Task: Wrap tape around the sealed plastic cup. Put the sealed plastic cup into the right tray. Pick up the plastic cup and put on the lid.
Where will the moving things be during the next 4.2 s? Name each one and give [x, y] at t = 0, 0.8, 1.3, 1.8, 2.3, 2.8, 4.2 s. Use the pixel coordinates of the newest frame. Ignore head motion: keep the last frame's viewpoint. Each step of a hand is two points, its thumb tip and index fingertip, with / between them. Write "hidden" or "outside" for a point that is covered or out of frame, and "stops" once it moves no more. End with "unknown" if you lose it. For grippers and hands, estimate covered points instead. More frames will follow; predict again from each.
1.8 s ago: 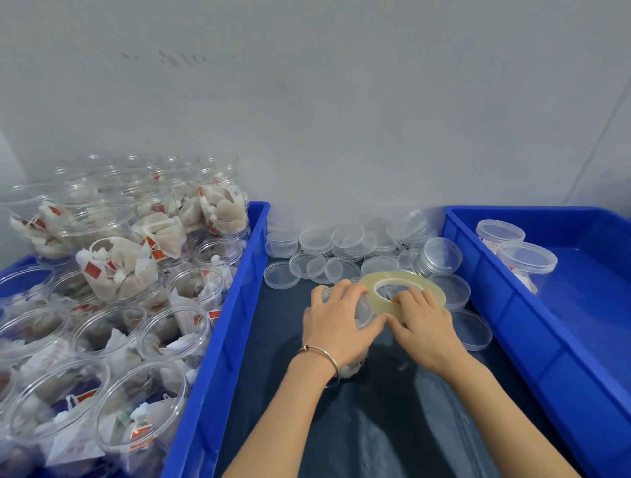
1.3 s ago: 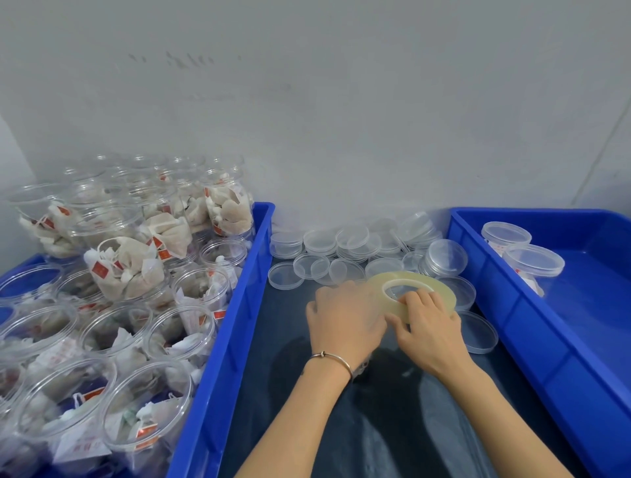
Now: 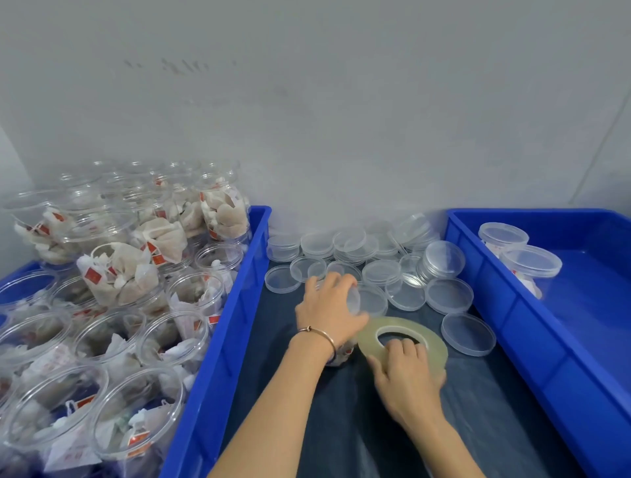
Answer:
lidded plastic cup of tea bags: [337, 323] [536, 242] [553, 293] [532, 273] stops
right hand: [369, 356]/[383, 350] [519, 257]/[551, 235] [540, 302]/[575, 302] [550, 285]/[551, 272] [350, 310]/[334, 293] [227, 331]/[223, 301] [239, 252]/[245, 225]

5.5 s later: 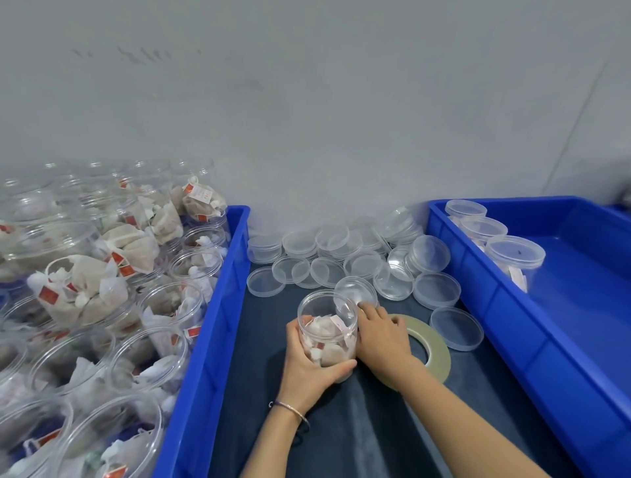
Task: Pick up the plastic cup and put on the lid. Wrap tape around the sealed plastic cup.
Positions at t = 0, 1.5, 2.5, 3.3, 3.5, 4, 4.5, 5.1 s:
roll of clear yellowish tape: [412, 352] [412, 352] [412, 352] [457, 348] [451, 349] [432, 323] [423, 329] [440, 308]
clear plastic cup of tea bags: [328, 333] hidden [360, 389] [362, 359] [374, 355] [377, 367] stops
round translucent plastic lid: [356, 294] [368, 356] [359, 359] [363, 331] [375, 327] [380, 337] stops
right hand: [355, 322]/[352, 297] [336, 374]/[344, 349] [336, 362]/[323, 357] [465, 319]/[465, 357] [460, 330]/[459, 355] [416, 360]/[417, 340] [405, 353]/[410, 342] [417, 331]/[429, 324]

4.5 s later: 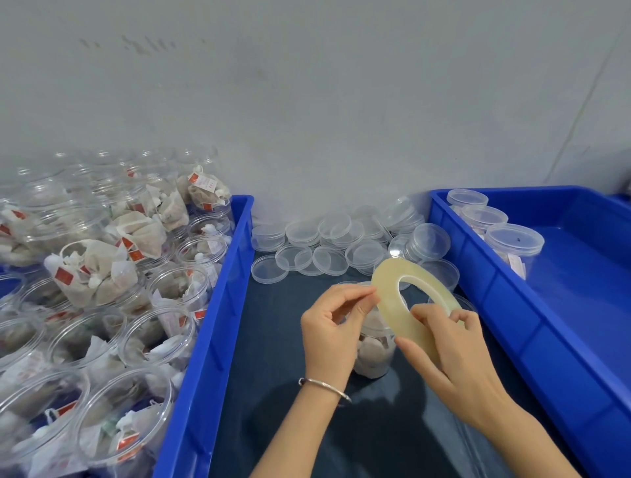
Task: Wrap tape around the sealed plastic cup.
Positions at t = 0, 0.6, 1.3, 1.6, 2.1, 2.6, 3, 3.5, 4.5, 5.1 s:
roll of clear yellowish tape: [418, 307] [435, 288] [473, 310] [473, 332] [475, 323] [466, 318] [458, 316] [456, 321] [485, 295] [419, 276]
clear plastic cup of tea bags: [373, 345] [373, 345] [373, 345] [373, 345] [373, 345] [372, 339] [371, 335] [370, 336] [361, 330] [351, 336]
round translucent plastic lid: [374, 313] [374, 313] [374, 313] [374, 313] [374, 313] [375, 308] [374, 304] [374, 305] [363, 299] [351, 305]
left hand: [372, 295]/[374, 288] [377, 282]/[381, 293] [352, 322]/[353, 320] [351, 356]/[354, 349] [349, 345]/[352, 339] [348, 337]/[351, 335] [346, 327]/[345, 328] [345, 323]/[339, 307] [377, 343]/[349, 290] [362, 359]/[339, 302]
right hand: [401, 329]/[406, 320] [412, 309]/[425, 305] [441, 332]/[415, 283] [429, 341]/[415, 304] [428, 332]/[417, 295] [420, 325]/[410, 293] [415, 316]/[407, 298] [412, 323]/[405, 304] [483, 331]/[497, 334] [401, 295]/[421, 295]

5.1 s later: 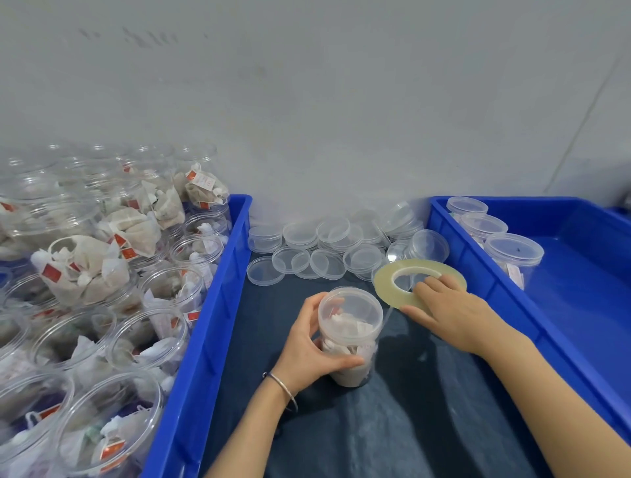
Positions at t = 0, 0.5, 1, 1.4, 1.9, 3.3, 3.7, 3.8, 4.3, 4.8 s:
roll of clear yellowish tape: [419, 284] [392, 271] [401, 277] [436, 290] [444, 279] [402, 283] [399, 284] [400, 288] [412, 277] [401, 277]
clear plastic cup of tea bags: [349, 344] [349, 344] [346, 337] [345, 337] [343, 342] [340, 335] [339, 332] stops
round translucent plastic lid: [350, 313] [352, 314] [347, 312] [345, 306] [342, 313] [340, 305] [342, 302] [343, 301] [345, 297] [345, 296]
left hand: [358, 368]/[336, 307] [346, 365]/[332, 309] [392, 345]/[341, 291] [370, 334]/[336, 287] [365, 349]/[336, 292] [351, 337]/[333, 279] [351, 328]/[342, 274] [353, 326]/[346, 275] [340, 317]/[367, 280] [369, 308]/[367, 284]
right hand: [400, 303]/[420, 304] [373, 294]/[392, 288] [373, 299]/[397, 293] [417, 320]/[445, 311] [423, 297]/[438, 291] [385, 298]/[399, 291] [382, 301]/[390, 289] [382, 306]/[393, 292] [388, 301]/[407, 288] [375, 295]/[397, 291]

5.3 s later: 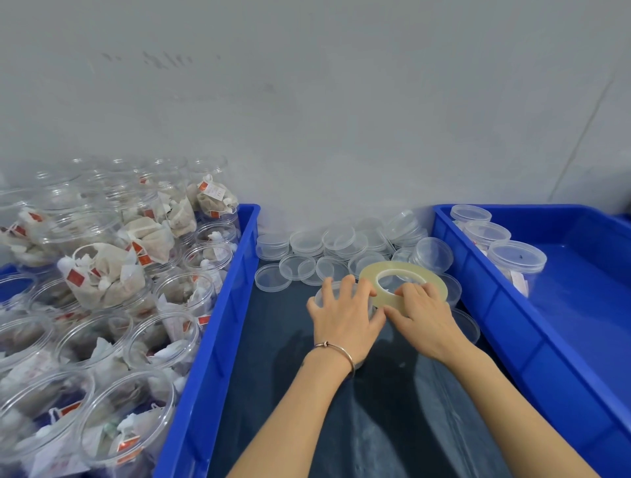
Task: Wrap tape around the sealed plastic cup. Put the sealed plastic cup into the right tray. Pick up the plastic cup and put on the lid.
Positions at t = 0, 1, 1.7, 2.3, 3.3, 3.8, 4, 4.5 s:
roll of clear yellowish tape: [402, 286] [424, 308] [406, 293] [385, 329] [396, 332] stops
clear plastic cup of tea bags: [347, 330] [347, 320] [332, 300] [325, 299] [545, 297] stops
round translucent plastic lid: [345, 301] [347, 291] [335, 283] [325, 277] [546, 282] [548, 288] stops
left hand: [378, 303]/[369, 291] [370, 300]/[372, 285] [347, 270]/[346, 268] [341, 298]/[344, 266] [542, 345]/[545, 307] [394, 286]/[403, 288] [290, 249]/[298, 243] [205, 285]/[206, 284]
right hand: [383, 302]/[397, 303] [385, 305]/[407, 316] [358, 316]/[379, 323] [362, 337]/[385, 302] [520, 295]/[578, 305] [432, 282]/[428, 261] [312, 298]/[303, 280] [206, 307]/[209, 274]

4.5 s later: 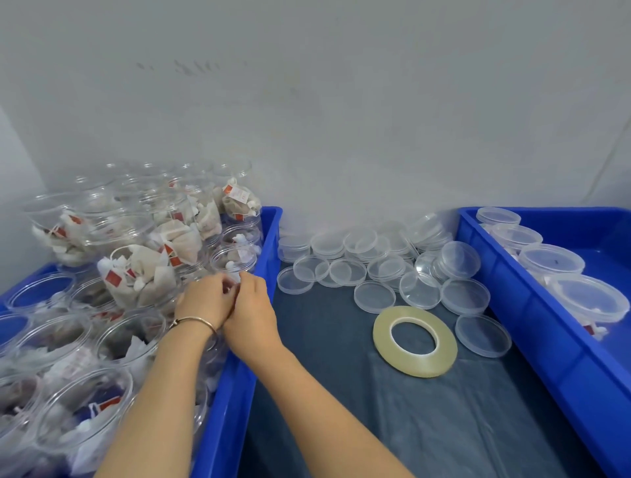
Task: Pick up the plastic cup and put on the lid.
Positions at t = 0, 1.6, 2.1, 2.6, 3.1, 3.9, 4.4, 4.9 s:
roll of clear yellowish tape: [414, 340] [414, 340] [414, 340] [414, 340] [414, 340] [414, 340] [447, 345] [473, 354]
clear plastic cup of tea bags: [205, 307] [366, 330] [383, 346] [390, 358] [392, 360] [391, 360] [394, 353] [401, 347]
round translucent plastic lid: [483, 336] [483, 336] [477, 302] [391, 327] [397, 328] [395, 329] [397, 329] [400, 317]
left hand: [233, 286]/[233, 286] [391, 349]/[356, 306] [409, 372]/[373, 325] [420, 363]/[393, 319] [372, 353]/[362, 322] [411, 376]/[387, 320] [421, 375]/[385, 319] [439, 317]/[418, 277]
right hand: [235, 308]/[237, 276] [438, 344]/[434, 301] [479, 298]/[475, 302] [360, 330]/[360, 300] [345, 343]/[361, 310] [374, 330]/[364, 312] [429, 365]/[439, 354] [465, 374]/[475, 382]

